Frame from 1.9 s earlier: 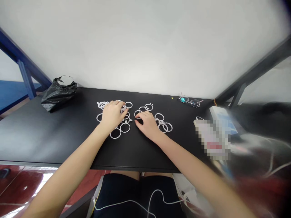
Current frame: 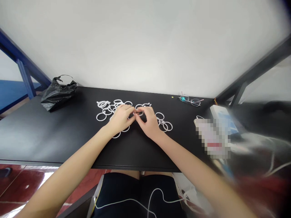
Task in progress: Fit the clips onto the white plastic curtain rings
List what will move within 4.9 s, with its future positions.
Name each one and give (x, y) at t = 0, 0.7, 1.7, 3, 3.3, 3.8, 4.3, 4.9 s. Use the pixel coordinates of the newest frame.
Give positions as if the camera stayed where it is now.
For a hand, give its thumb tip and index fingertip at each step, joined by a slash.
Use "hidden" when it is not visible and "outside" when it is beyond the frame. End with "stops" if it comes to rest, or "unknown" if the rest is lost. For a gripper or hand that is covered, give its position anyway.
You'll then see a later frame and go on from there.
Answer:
white plastic curtain ring: (135, 113) (132, 118) (130, 121) (127, 114) (127, 114) hidden hidden hidden
white plastic curtain ring: (139, 108) (139, 108) (139, 108) (139, 108) (139, 113) (139, 112) (136, 113) (131, 117)
left hand: (136, 114)/(135, 116) (133, 116)/(134, 117) (130, 120)/(131, 122) (129, 112)/(130, 109) (130, 112)/(130, 110) (135, 113)/(137, 109) (137, 114)/(131, 117) (139, 117)/(136, 117)
right hand: (137, 114)/(136, 111) (135, 120)/(140, 125) (131, 124)/(134, 129) (137, 118)/(134, 113) (139, 116)/(136, 115) (140, 113)/(137, 111) (136, 115)/(136, 110) (136, 117)/(135, 117)

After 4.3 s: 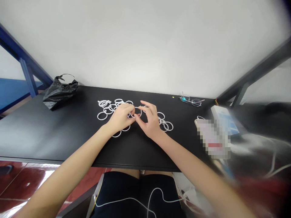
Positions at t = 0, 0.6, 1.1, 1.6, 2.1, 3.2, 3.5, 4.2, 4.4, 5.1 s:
white plastic curtain ring: (137, 112) (133, 116) (134, 115) (134, 113) (135, 112) (132, 118) (131, 116) (130, 112) (130, 112) hidden
white plastic curtain ring: (146, 108) (146, 108) (146, 108) (146, 108) (146, 108) (146, 108) (146, 108) (141, 113) (140, 113) (136, 110)
left hand: (137, 114)/(132, 116) (139, 116)/(136, 116) (140, 116)/(139, 115) (139, 115)/(140, 112) (138, 114)/(139, 112) (133, 118)/(131, 121) (132, 115)/(130, 117) (130, 109)/(127, 109) (131, 108)/(129, 108) (135, 112)/(134, 113)
right hand: (137, 114)/(137, 109) (137, 116)/(136, 116) (137, 115)/(136, 115) (136, 115)/(134, 113) (138, 114)/(136, 109) (134, 119)/(131, 121) (134, 118)/(131, 115) (141, 116)/(133, 113) (141, 117)/(133, 114) (139, 113)/(137, 108)

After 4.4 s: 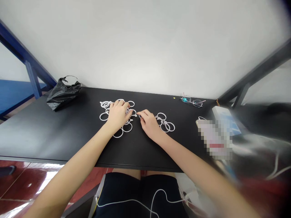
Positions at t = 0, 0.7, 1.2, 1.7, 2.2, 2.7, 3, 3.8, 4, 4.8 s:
white plastic curtain ring: (142, 114) (138, 110) (138, 110) (137, 113) (134, 120) (133, 121) (132, 121) (133, 114) stops
left hand: (132, 109)/(130, 109) (137, 113)/(135, 114) (139, 112)/(138, 111) (141, 117)/(142, 110) (135, 121)/(137, 120) (135, 120)/(132, 121) (134, 120)/(130, 122) (134, 115)/(133, 116) (136, 115)/(134, 115) (140, 118)/(138, 111)
right hand: (142, 117)/(135, 115) (141, 114)/(139, 109) (143, 112)/(142, 109) (141, 115)/(140, 115) (136, 122)/(134, 122) (133, 125)/(129, 124) (133, 124)/(128, 124) (136, 119)/(133, 120) (138, 118)/(136, 118) (143, 118)/(142, 112)

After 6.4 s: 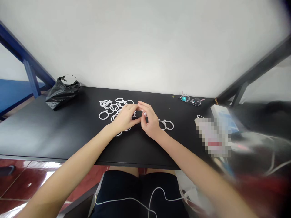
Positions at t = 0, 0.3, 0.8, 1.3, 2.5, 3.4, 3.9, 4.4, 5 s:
white plastic curtain ring: (144, 114) (143, 113) (141, 112) (139, 116) (138, 118) (138, 119) (138, 116) (136, 112) (135, 115)
left hand: (141, 117)/(141, 112) (142, 116)/(141, 112) (143, 116)/(143, 112) (141, 118)/(141, 119) (140, 118)/(140, 123) (137, 117)/(136, 124) (139, 114)/(135, 121) (138, 109)/(139, 112) (139, 113)/(140, 115)
right hand: (144, 114)/(137, 105) (143, 113)/(137, 104) (141, 113)/(136, 104) (139, 113)/(139, 112) (139, 113)/(142, 119) (138, 114)/(139, 115) (140, 112)/(139, 114) (142, 111)/(140, 110) (144, 108)/(149, 116)

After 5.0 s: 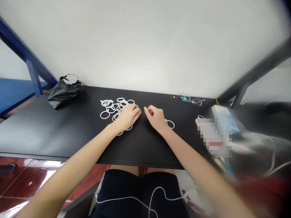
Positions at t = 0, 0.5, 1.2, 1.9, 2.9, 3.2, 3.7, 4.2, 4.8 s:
white plastic curtain ring: hidden hidden (149, 109) (149, 110) (146, 107) (140, 111) (138, 113) (139, 114) (137, 111)
white plastic curtain ring: (170, 124) (169, 124) (161, 119) hidden (164, 119) stops
left hand: (140, 113)/(141, 114) (139, 114)/(140, 115) (138, 115)/(140, 114) (139, 115)/(140, 114) (142, 115)/(142, 101) (141, 116)/(144, 105) (142, 116)/(147, 106) (143, 116)/(148, 108) (141, 115)/(139, 113)
right hand: (145, 108)/(150, 116) (144, 112)/(148, 117) (148, 114)/(144, 111) (147, 111)/(147, 110) (146, 109)/(146, 106) (140, 115)/(139, 110) (140, 114)/(138, 114) (141, 112)/(140, 114) (150, 110)/(147, 109)

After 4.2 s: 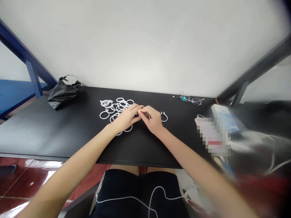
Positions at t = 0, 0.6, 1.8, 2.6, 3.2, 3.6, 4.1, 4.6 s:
white plastic curtain ring: hidden hidden (147, 112) (146, 108) (152, 116) (150, 115) (147, 113) (148, 113)
left hand: (142, 116)/(147, 108) (141, 114)/(138, 112) (139, 112)/(139, 106) (141, 113)/(141, 117) (148, 120)/(146, 124) (147, 119)/(145, 123) (139, 112)/(136, 119) (139, 113)/(138, 117)
right hand: (140, 112)/(139, 114) (149, 110)/(146, 108) (149, 110)/(143, 110) (142, 109)/(144, 103) (149, 108)/(150, 116) (149, 107)/(147, 114) (145, 110)/(146, 107) (151, 113)/(149, 107)

